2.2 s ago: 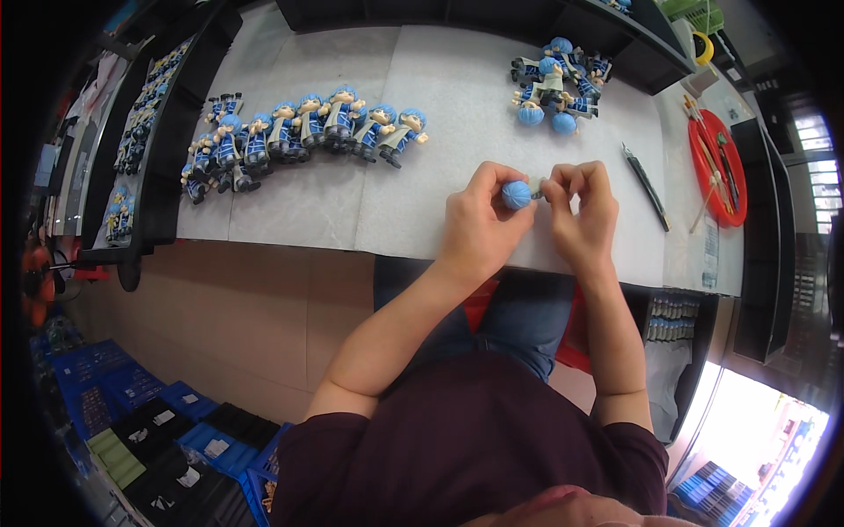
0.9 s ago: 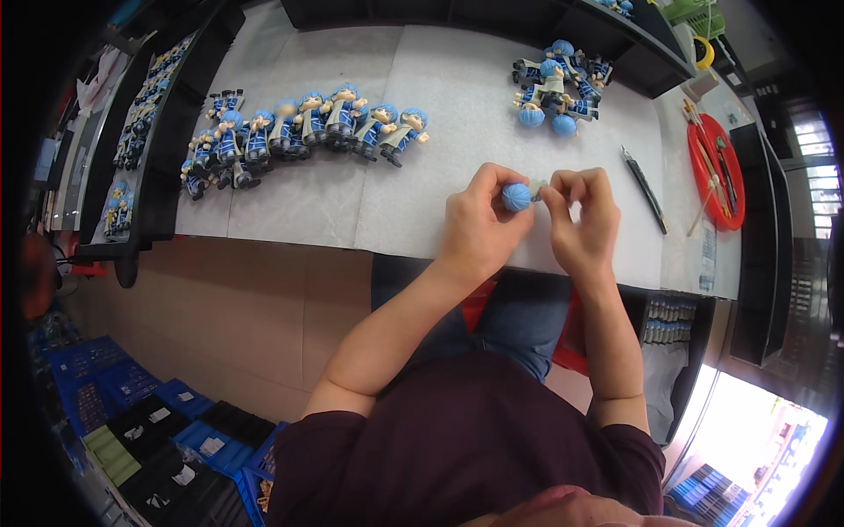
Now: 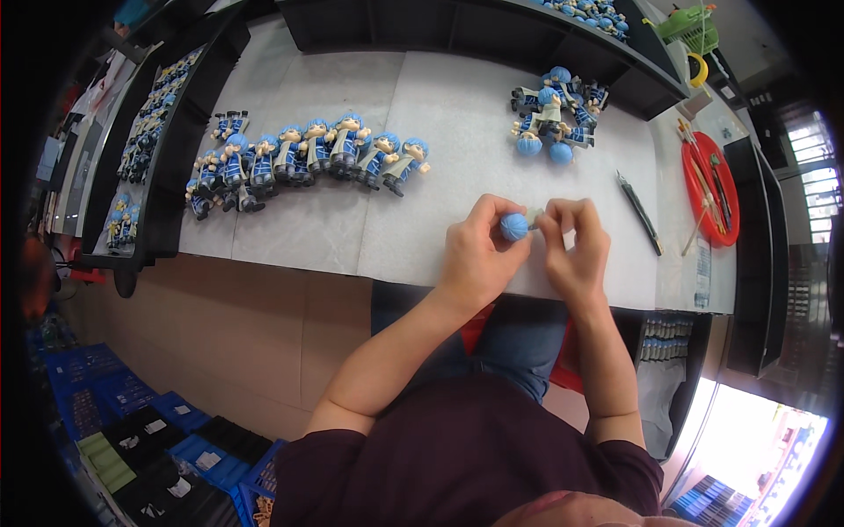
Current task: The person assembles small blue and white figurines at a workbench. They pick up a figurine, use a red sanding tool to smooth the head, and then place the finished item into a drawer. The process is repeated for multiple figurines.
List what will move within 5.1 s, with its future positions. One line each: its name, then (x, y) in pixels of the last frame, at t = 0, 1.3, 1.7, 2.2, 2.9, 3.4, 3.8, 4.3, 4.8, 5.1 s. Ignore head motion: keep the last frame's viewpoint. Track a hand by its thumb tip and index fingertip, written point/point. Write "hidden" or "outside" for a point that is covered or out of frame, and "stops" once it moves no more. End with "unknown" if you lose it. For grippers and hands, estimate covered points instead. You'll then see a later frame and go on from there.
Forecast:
blue-haired figurine: (520, 227) (536, 232) (532, 230) (532, 232) (529, 232) (619, 267) (653, 381) (617, 371) hidden hidden
left hand: (528, 234)/(516, 213) (522, 248)/(523, 196) (519, 243)/(514, 192) (523, 247)/(519, 191) (517, 246)/(513, 188) (501, 236)/(491, 185) (469, 211)/(469, 176) (467, 206)/(469, 180) (496, 229)/(499, 204) (513, 235)/(517, 212)
right hand: (551, 213)/(566, 220) (537, 250)/(554, 219) (539, 253)/(561, 212) (539, 253)/(560, 215) (534, 255)/(556, 219) (617, 284)/(641, 273) (648, 385)/(653, 385) (614, 376)/(617, 377) (670, 357)/(674, 353) (640, 229)/(648, 211)

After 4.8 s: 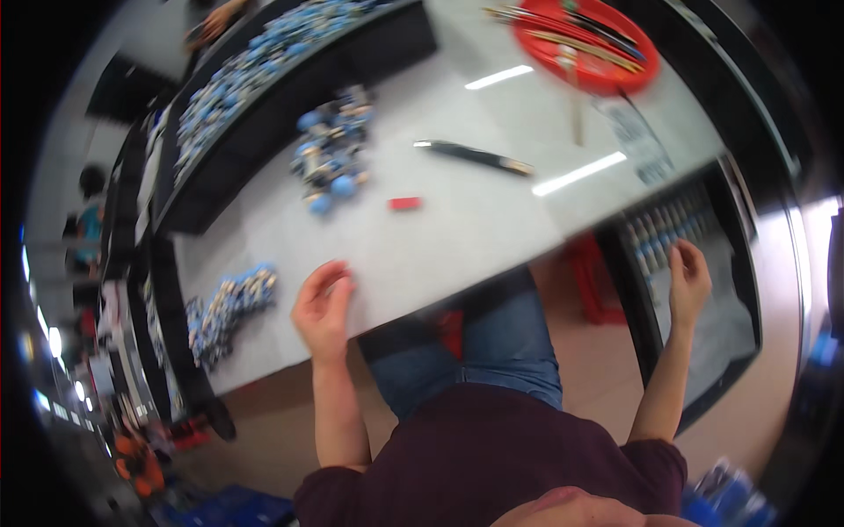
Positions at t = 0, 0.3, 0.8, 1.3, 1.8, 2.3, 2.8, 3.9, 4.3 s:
blue-haired figurine: (329, 170) (329, 170) (331, 183) (322, 274) (326, 273) stops
left hand: (341, 283)/(332, 263) (349, 281)/(342, 261) (345, 277)/(348, 255) (297, 276)/(303, 249) (304, 275)/(311, 250) (306, 273)/(311, 248) (311, 277)/(312, 249) (323, 275)/(315, 249) (324, 281)/(302, 250)
right hand: (672, 250)/(675, 241) (441, 185)/(427, 164) (355, 189)/(346, 170) (350, 269)/(345, 260) (349, 292)/(340, 260) (347, 293)/(339, 253) (343, 272)/(340, 248) (350, 284)/(343, 239) (353, 281)/(344, 235)

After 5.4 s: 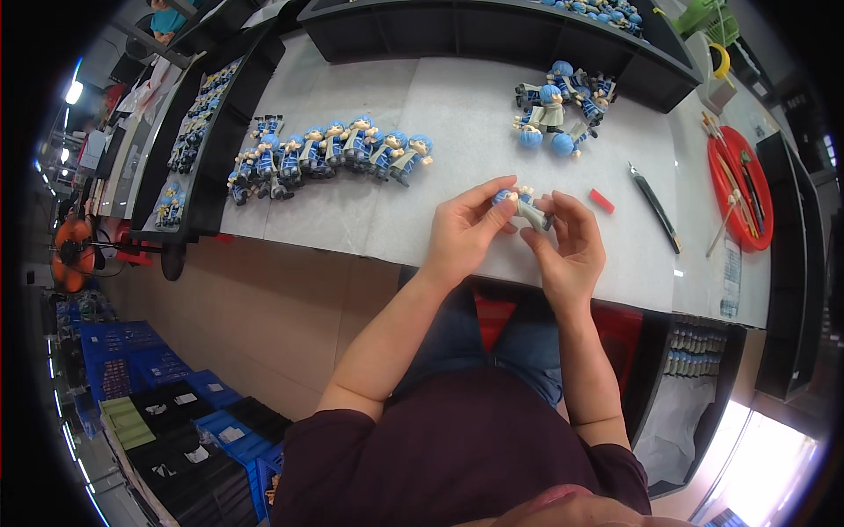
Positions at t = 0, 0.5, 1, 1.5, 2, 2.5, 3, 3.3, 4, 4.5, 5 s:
blue-haired figurine: (521, 207) (511, 206) (515, 205) (518, 201) (515, 199) (520, 200) (619, 242) (696, 375) (651, 392) hidden hidden
left hand: (510, 207)/(513, 179) (502, 213)/(501, 161) (501, 212)/(499, 161) (500, 205)/(498, 162) (496, 199)/(497, 162) (500, 201)/(500, 169) (474, 195)/(482, 169) (465, 188)/(470, 167) (465, 187)/(472, 171) (492, 205)/(499, 188) (514, 213)/(522, 199)

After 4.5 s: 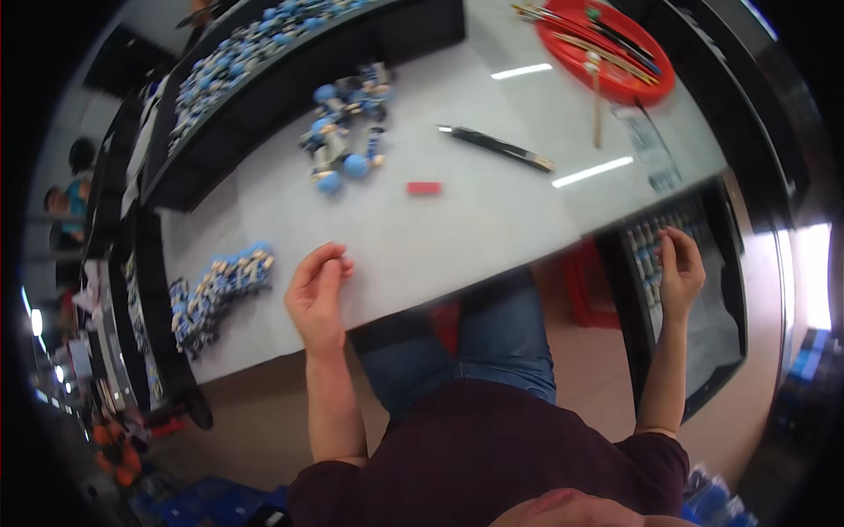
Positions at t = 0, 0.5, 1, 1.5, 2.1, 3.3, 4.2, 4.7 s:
blue-haired figurine: (365, 157) (369, 152) (339, 250) (343, 250) (340, 255) (184, 300) (190, 304) (185, 309)
blue-haired figurine: (324, 169) (324, 169) (324, 169) (324, 169) (324, 169) (324, 169) (324, 167) (333, 237)
left hand: (331, 264)/(330, 245) (346, 261)/(349, 241) (314, 256)/(320, 225) (319, 254)/(318, 228) (313, 253)/(319, 228) (188, 294)/(173, 288) (194, 300)/(172, 295) (285, 268)/(277, 242)
right hand: (666, 240)/(666, 230) (383, 151)/(356, 132) (352, 266)/(349, 244) (371, 251)/(353, 240) (364, 263)/(350, 247) (362, 267)/(355, 245) (332, 184)/(336, 162) (332, 212)/(331, 195)

